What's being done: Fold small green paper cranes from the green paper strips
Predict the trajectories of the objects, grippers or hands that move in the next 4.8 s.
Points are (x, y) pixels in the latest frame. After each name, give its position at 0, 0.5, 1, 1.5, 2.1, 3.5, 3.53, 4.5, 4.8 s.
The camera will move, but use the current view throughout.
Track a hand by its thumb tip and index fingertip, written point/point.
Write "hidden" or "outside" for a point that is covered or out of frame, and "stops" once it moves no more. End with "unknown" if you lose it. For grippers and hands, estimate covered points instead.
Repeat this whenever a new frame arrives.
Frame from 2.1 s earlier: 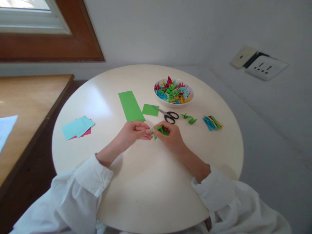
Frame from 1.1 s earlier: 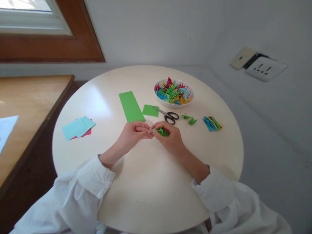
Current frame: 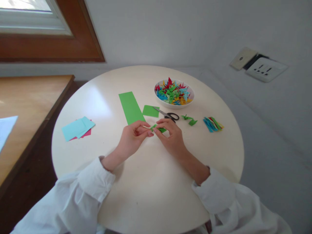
partly folded green paper crane: (157, 129) (154, 125) (145, 130) stops
left hand: (153, 131)/(149, 128) (148, 128)/(146, 122) (152, 132)/(152, 129) (150, 131)/(151, 131) (149, 132)/(149, 132) stops

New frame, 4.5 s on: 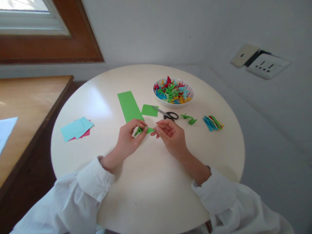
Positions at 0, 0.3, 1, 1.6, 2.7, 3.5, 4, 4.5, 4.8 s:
partly folded green paper crane: (144, 131) (144, 131) (143, 131) (144, 131) (147, 130) (148, 125) (149, 127) (148, 127) (155, 131)
left hand: (147, 130)/(145, 130) (147, 130)/(146, 130) (147, 129)/(145, 130) (147, 129)/(146, 130) (149, 134)/(153, 123) (151, 127)/(149, 126) (153, 128)/(148, 128) (152, 128)/(147, 127) (157, 134)/(155, 131)
right hand: (154, 128)/(157, 126) (153, 129)/(156, 126) (154, 130)/(154, 127) (153, 131)/(155, 129) (152, 130)/(153, 122) (150, 132)/(155, 117) (154, 129)/(156, 116) (153, 128)/(156, 125) (158, 126)/(158, 128)

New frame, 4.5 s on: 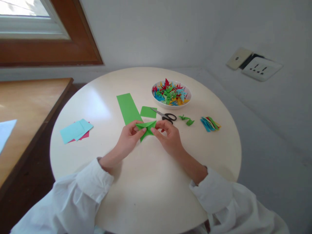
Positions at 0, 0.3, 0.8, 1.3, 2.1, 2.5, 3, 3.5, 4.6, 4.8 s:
partly folded green paper crane: (147, 128) (154, 132) (152, 134) (155, 136) (156, 133) (155, 136) (159, 136) stops
left hand: (150, 129)/(146, 128) (155, 135)/(153, 132) (151, 133)/(149, 132) (150, 135)/(151, 133) (152, 135)/(149, 137) (152, 135)/(150, 137) (152, 135)/(151, 137) (152, 135)/(150, 137) (151, 135)/(147, 133) (151, 135)/(147, 134)
right hand: (152, 129)/(154, 127) (156, 127)/(156, 129) (153, 131)/(152, 133) (152, 132)/(152, 136) (153, 137)/(157, 136) (152, 139)/(155, 137) (152, 136)/(155, 136) (154, 134)/(156, 135) stops

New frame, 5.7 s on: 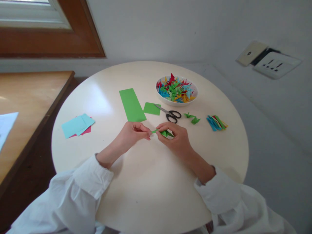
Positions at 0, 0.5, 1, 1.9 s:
left hand: (151, 136)/(150, 136) (156, 135)/(149, 131) (158, 133)/(152, 134) (160, 132)/(154, 129)

